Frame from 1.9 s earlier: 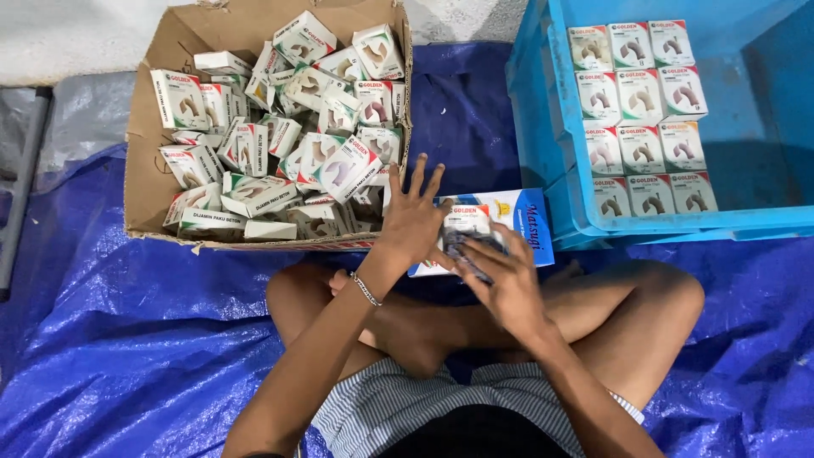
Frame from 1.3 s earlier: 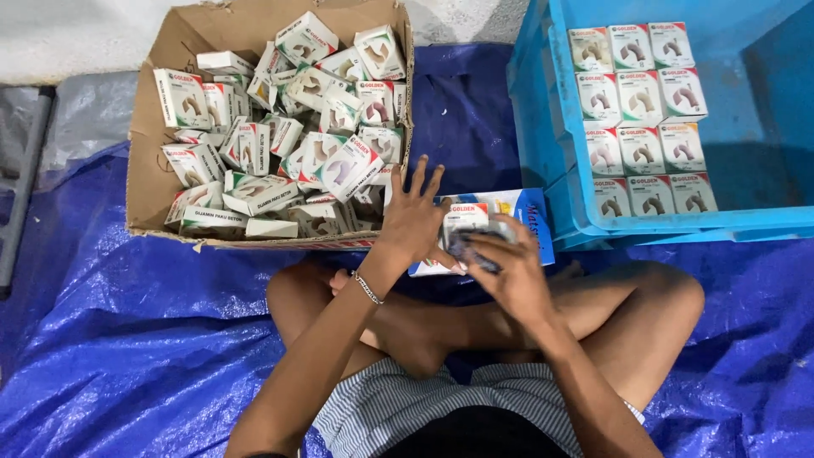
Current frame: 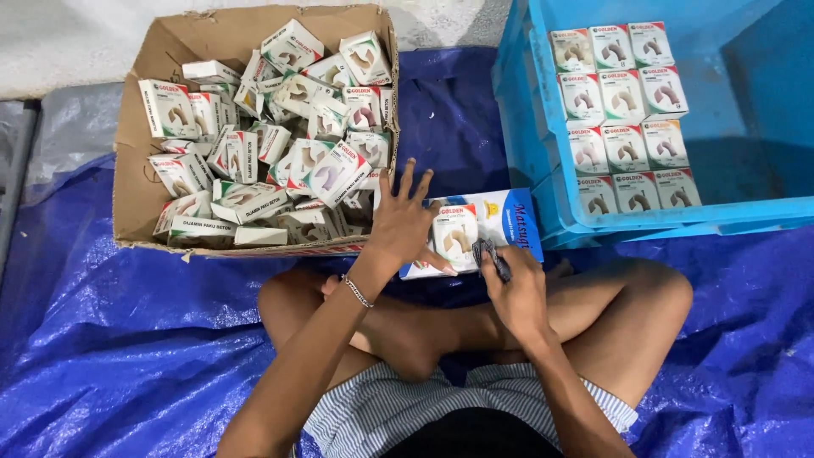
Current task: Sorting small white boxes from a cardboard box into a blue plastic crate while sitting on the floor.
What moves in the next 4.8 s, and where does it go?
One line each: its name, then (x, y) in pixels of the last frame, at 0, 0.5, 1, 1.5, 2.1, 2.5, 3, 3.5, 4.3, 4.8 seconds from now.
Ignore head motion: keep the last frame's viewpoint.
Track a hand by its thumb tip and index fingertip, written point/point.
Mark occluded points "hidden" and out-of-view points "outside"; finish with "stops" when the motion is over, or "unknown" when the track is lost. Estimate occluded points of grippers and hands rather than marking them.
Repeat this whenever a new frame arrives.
dark gray wiping cloth: (491, 258) (495, 234) (494, 220) (493, 239) (493, 261) (495, 213) (495, 259) (494, 238) (492, 221) (489, 244)
left hand: (449, 271)/(438, 208) (454, 272)/(438, 207) (453, 272)/(438, 207) (451, 274)/(438, 207) (454, 272)/(433, 209) (453, 264)/(435, 204) (460, 257)/(440, 209) (462, 257)/(440, 208) (461, 281)/(446, 213) (459, 278)/(443, 213)
right hand: (485, 251)/(494, 257) (479, 229)/(487, 245) (466, 208)/(486, 229) (474, 235)/(482, 248) (481, 259)/(490, 276) (484, 208)/(497, 206) (481, 257)/(489, 260) (480, 231)/(491, 242) (477, 213)/(487, 228) (471, 236)/(482, 250)

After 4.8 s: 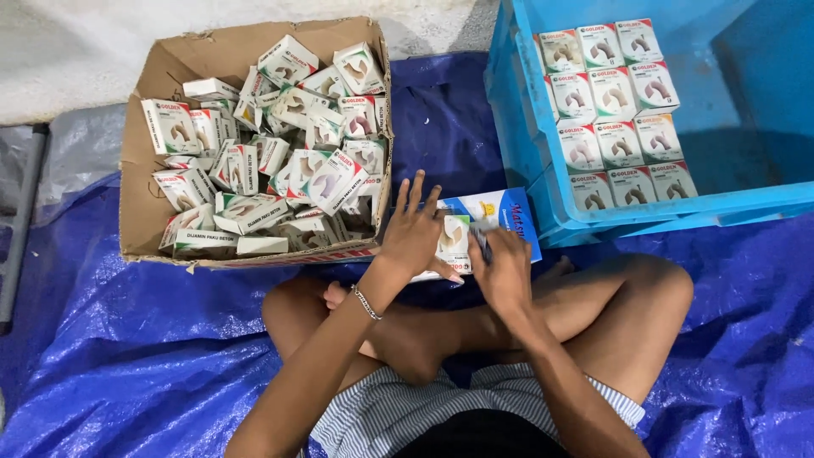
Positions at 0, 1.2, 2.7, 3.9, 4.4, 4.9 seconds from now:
dark gray wiping cloth: (485, 244) (490, 220) (474, 231) (479, 242) (463, 253) (456, 233)
left hand: (457, 279)/(439, 215) (448, 262)/(434, 210) (431, 260)/(418, 226) (440, 260)/(420, 222) (432, 250)/(420, 226) (440, 260)/(420, 221)
right hand: (466, 236)/(478, 251) (476, 210)/(482, 227) (466, 242)/(462, 227) (468, 253)/(472, 222) (446, 263)/(452, 244) (443, 243)/(448, 224)

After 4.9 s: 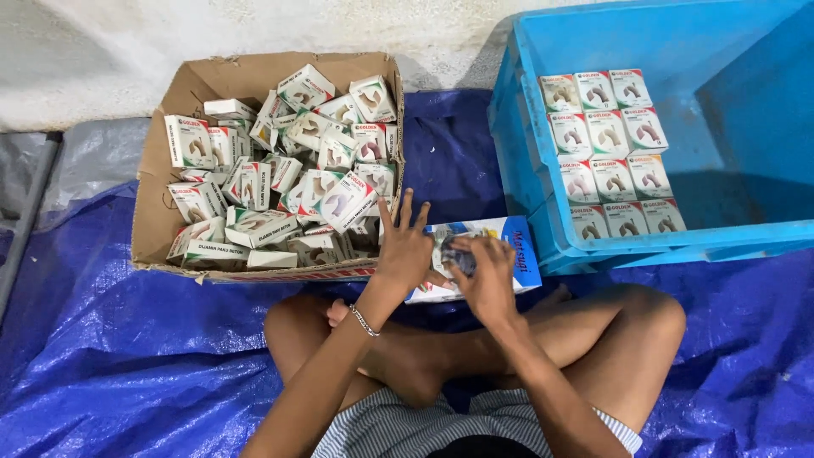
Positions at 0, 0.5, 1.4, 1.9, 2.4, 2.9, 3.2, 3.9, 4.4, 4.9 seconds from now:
small white Golden product box: (454, 257) (455, 261) (454, 259) (456, 259) (461, 257) (455, 262) (458, 256) (475, 247) (465, 254) (461, 257)
dark gray wiping cloth: (462, 257) (481, 256) (457, 258) (485, 260) (457, 274) (469, 252) (462, 276) (522, 257) (505, 243) (471, 247)
left hand: (444, 283)/(426, 245) (449, 286)/(424, 251) (450, 287)/(426, 246) (451, 289)/(426, 246) (437, 279)/(425, 250) (452, 287)/(426, 247) (448, 289)/(426, 247) (466, 246)/(461, 240) (459, 276)/(433, 268) (449, 284)/(453, 223)
right hand: (448, 267)/(455, 248) (471, 259)/(476, 243) (447, 263)/(448, 244) (474, 263)/(478, 250) (446, 280)/(447, 266) (456, 251)/(461, 240) (451, 281)/(451, 268) (511, 249)/(517, 240) (489, 237)/(500, 226) (459, 252)/(460, 237)

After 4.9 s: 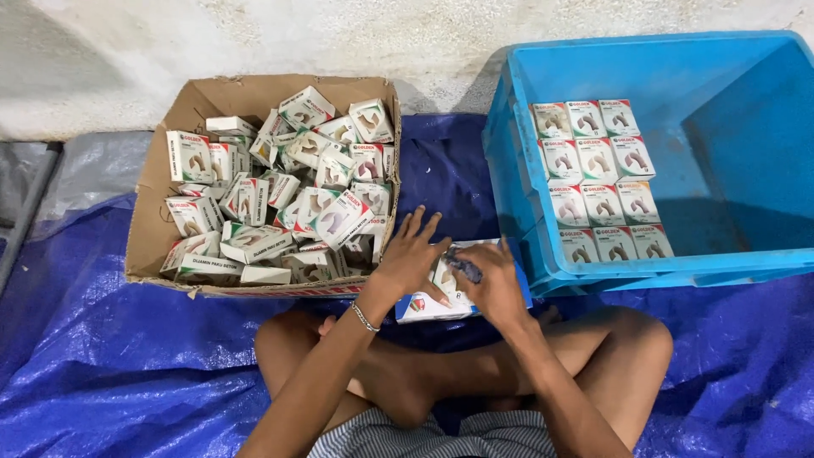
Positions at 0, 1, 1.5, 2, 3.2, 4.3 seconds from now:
small white Golden product box: (454, 276) (454, 270) (454, 275) (456, 272) (458, 275) (473, 240)
dark gray wiping cloth: (464, 266) (460, 287) (470, 257) (476, 286) (493, 269) (497, 299)
left hand: (442, 303)/(447, 242) (442, 302)/(444, 243) (442, 305)/(448, 243) (442, 304)/(445, 243) (444, 308)/(446, 245) (461, 285)/(444, 210)
right hand: (452, 271)/(454, 257) (453, 297)/(438, 286) (463, 260)/(457, 250) (463, 299)/(455, 292) (485, 267)/(484, 252) (482, 286)/(489, 203)

